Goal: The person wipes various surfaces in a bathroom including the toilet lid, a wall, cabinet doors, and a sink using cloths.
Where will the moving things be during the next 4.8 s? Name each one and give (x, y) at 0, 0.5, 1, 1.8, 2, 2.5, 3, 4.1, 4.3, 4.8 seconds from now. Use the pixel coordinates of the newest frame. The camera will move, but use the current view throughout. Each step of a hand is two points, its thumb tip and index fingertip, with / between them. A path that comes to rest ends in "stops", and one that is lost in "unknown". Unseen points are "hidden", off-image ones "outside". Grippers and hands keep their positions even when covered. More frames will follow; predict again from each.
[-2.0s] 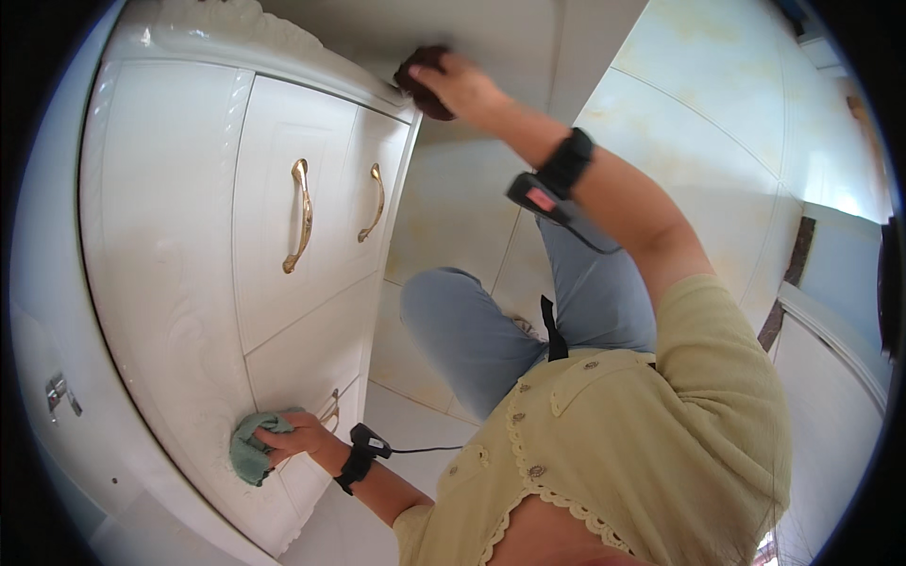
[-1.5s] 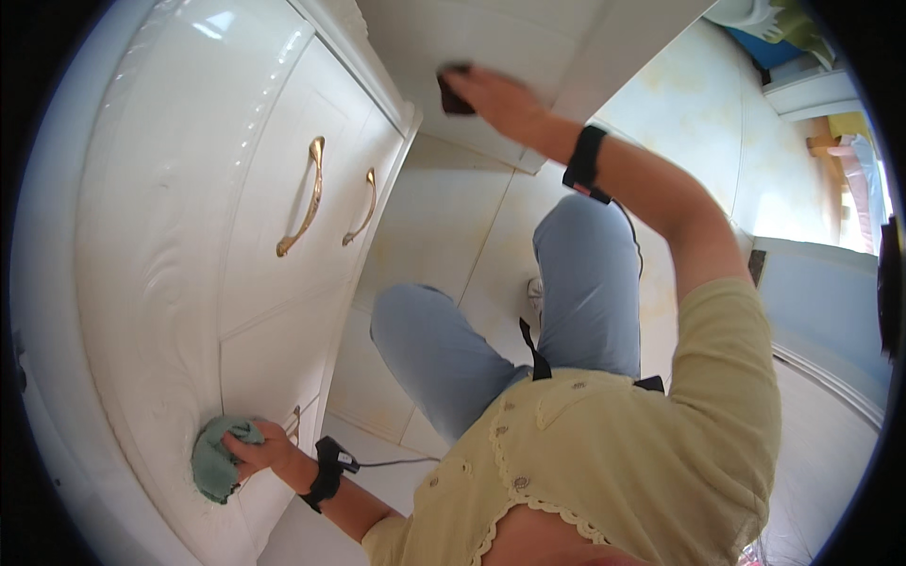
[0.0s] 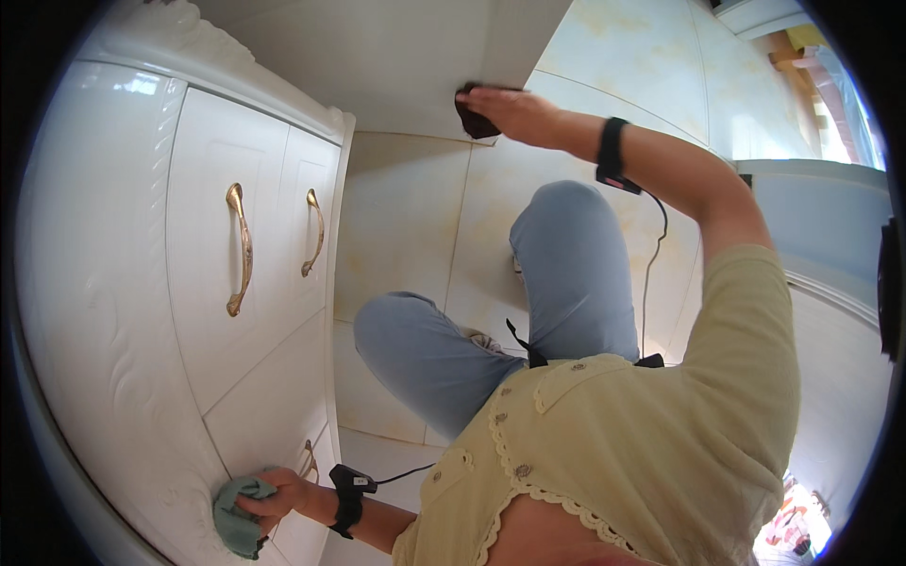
green cloth: (239, 515) (230, 511) (226, 550) outside outside (220, 556) (215, 534) (180, 406) (173, 401) (173, 394)
dark brown cloth: (476, 112) (443, 133) outside hidden outside hidden (228, 92) (204, 317) (232, 208) (177, 385)
left hand: (252, 473)/(229, 487) (241, 473)/(221, 487) (238, 512)/(216, 521) (269, 527)/(240, 544) (241, 534)/(216, 545) (221, 518)/(207, 531) (219, 496)/(206, 507) (190, 412)/(176, 402) (178, 404)/(169, 398) (178, 399)/(177, 396)
right hand: (507, 110)/(482, 99) (475, 146)/(445, 135) (428, 0)/outside unknown

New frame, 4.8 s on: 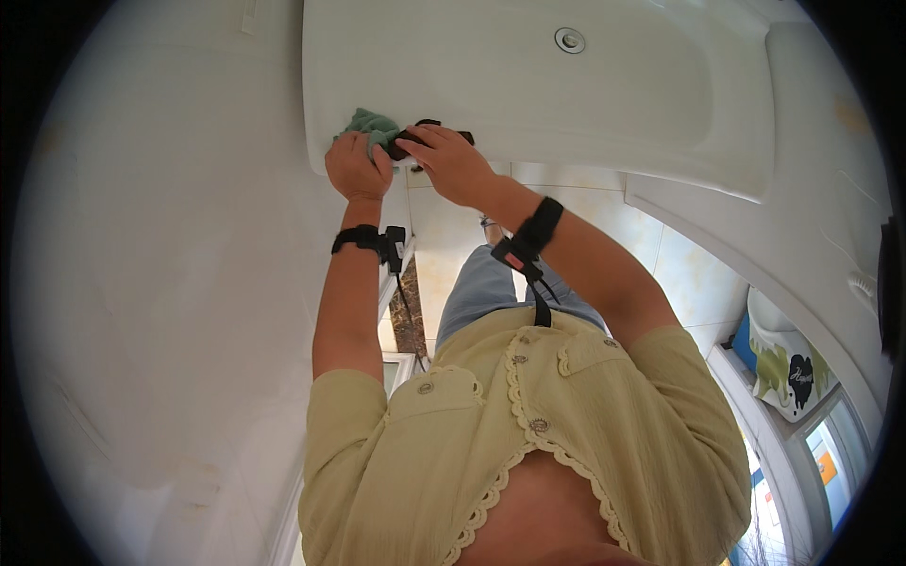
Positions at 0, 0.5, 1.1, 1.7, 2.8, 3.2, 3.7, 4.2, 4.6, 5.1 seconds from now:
green cloth: (371, 129) (365, 145) (371, 153) (381, 145) (347, 125) (349, 98) (356, 94) (354, 95) (346, 104) (355, 88)
dark brown cloth: (422, 139) (408, 92) (382, 105) outside outside outside (500, 9) (527, 55) (515, 49) (695, 79)
left hand: (378, 140)/(371, 134) (376, 162)/(369, 153) (384, 164)/(374, 154) (392, 159)/(385, 146) (350, 129)/(338, 121) (391, 111)/(365, 86) (400, 107)/(371, 82) (399, 110)/(370, 84) (386, 118)/(359, 94) (381, 106)/(369, 79)
right hand: (422, 159)/(405, 139) (420, 80)/(383, 73) (389, 116)/(359, 120) outside outside outside (487, 16)/outside (546, 65)/(528, 57) (514, 72)/(504, 58) (700, 96)/(693, 78)

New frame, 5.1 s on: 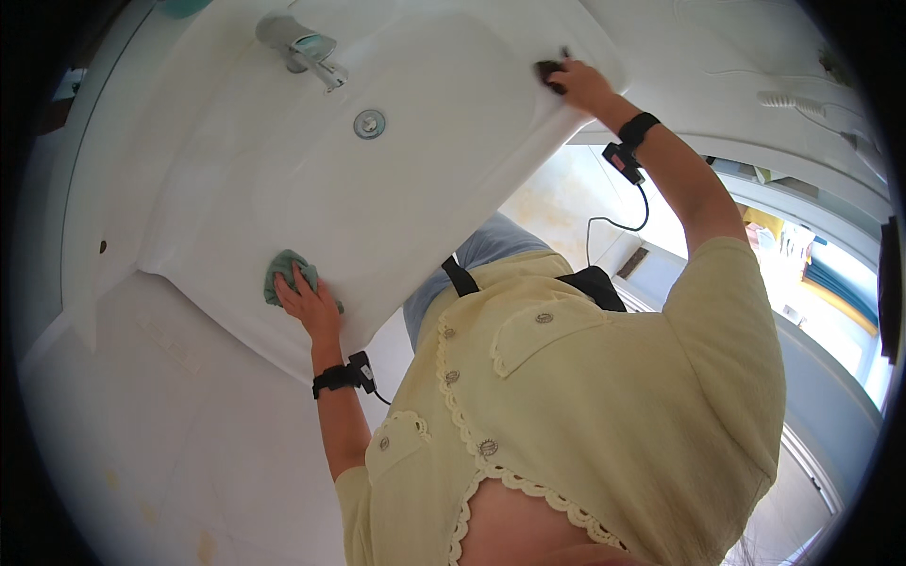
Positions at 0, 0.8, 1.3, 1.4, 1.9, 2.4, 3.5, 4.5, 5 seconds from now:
green cloth: (287, 275) (408, 253) (419, 256) (418, 259) (417, 259) (419, 247) (412, 250) (399, 287) (410, 256)
dark brown cloth: (551, 74) (480, 30) outside (410, 16) (329, 50) (354, 32) outside (589, 86) (488, 177)
left hand: (317, 276)/(293, 261) (428, 259)/(412, 245) (439, 259)/(421, 250) (439, 261)/(420, 252) (440, 260)/(420, 252) (441, 248)/(422, 238) (432, 252)/(413, 244) (417, 290)/(401, 280) (428, 264)/(414, 249)
right hand: (563, 88)/(548, 73) (494, 43)/(474, 30) (426, 13)/outside (413, 31)/(402, 16) (329, 75)/(309, 61) (364, 53)/(344, 49) outside (601, 96)/(589, 84) (510, 184)/(493, 182)

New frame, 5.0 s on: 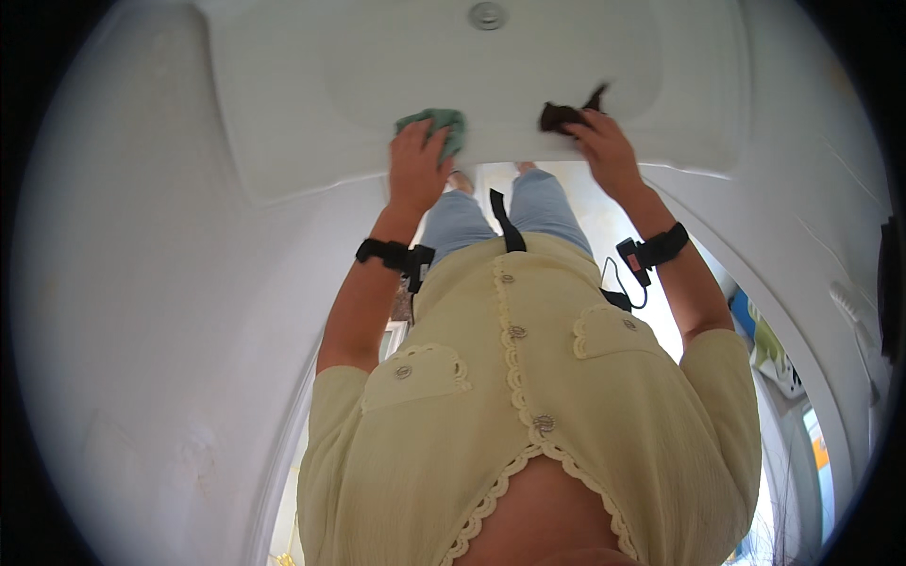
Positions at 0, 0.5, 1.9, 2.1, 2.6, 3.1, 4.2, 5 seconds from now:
green cloth: (436, 130) (291, 138) (300, 110) (293, 144) (378, 153) (360, 130) (439, 93) (439, 93)
dark brown cloth: (569, 115) (570, 114) (583, 61) (565, 77) (502, 114) (478, 81) (492, 88) (492, 88)
left hand: (447, 152)/(445, 126) (319, 143)/(309, 132) (271, 128)/(273, 121) (317, 143)/(305, 133) (412, 141)/(407, 131) (351, 117)/(359, 103) (366, 164)/(363, 151) (387, 174)/(382, 159)
right hand: (585, 138)/(571, 122) (595, 130)/(580, 118) (594, 63)/(586, 44) (580, 79)/(573, 58) (525, 108)/(516, 87) (510, 70)/(505, 53) outside outside

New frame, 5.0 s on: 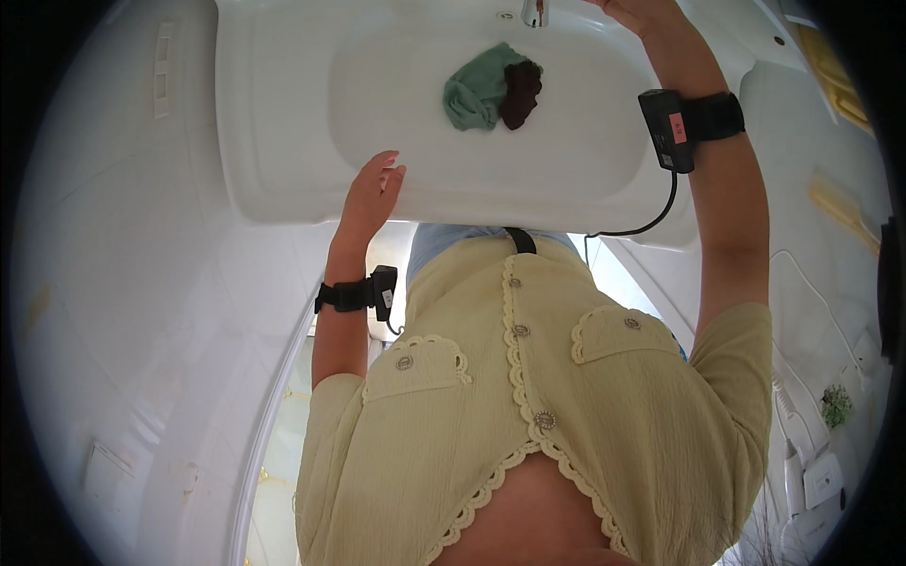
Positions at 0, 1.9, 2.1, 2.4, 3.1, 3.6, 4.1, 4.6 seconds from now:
green cloth: (477, 88) (477, 88) (477, 88) (477, 88) (528, 53) (535, 86) (539, 86) (556, 89)
dark brown cloth: (520, 92) (520, 92) (520, 92) (520, 92) (580, 52) (563, 61) (550, 69) (540, 76)
left hand: (399, 165)/(394, 151) (390, 166)/(382, 150) (395, 164)/(388, 148) (417, 147)/(410, 131) (446, 115)/(436, 99) (466, 139)/(459, 122) (468, 141)/(460, 124) (474, 141)/(467, 124)
right hand: outside outside outside outside (579, 54)/(576, 44) (552, 102)/(547, 75) (541, 105)/(544, 78) (559, 110)/(559, 75)

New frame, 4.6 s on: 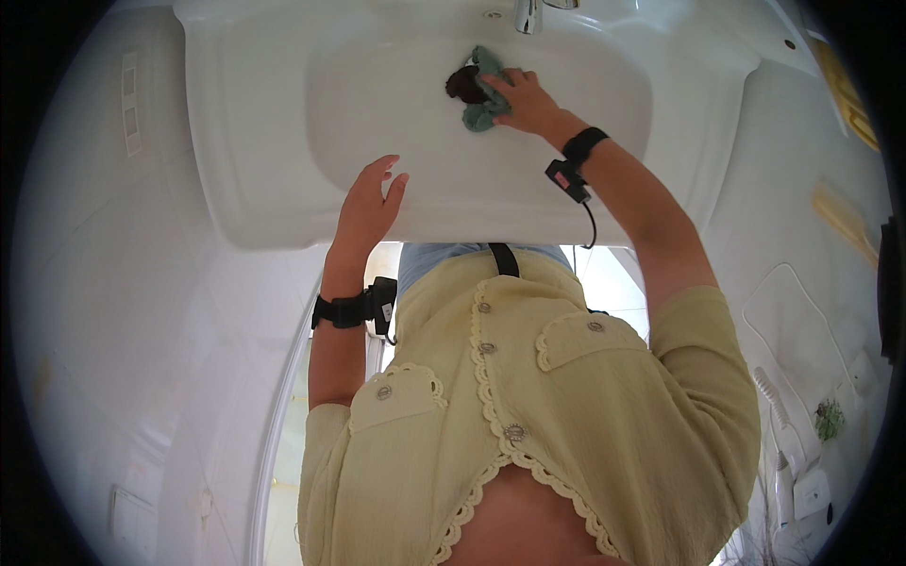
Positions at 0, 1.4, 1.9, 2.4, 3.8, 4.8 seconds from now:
green cloth: (486, 92) (461, 124) (461, 124) (461, 124) (480, 88) (451, 147)
dark brown cloth: (464, 83) (472, 106) (472, 106) (472, 106) (498, 77) (430, 115)
left hand: (403, 174)/(394, 155) (375, 182)/(365, 161) (372, 187)/(360, 168) (381, 177)/(370, 158) (406, 165)/(395, 144) (435, 172)/(402, 119)
right hand: (494, 113)/(488, 75) outside outside (501, 83)/(508, 59) (500, 96)/(486, 71) (462, 143)/(447, 113)

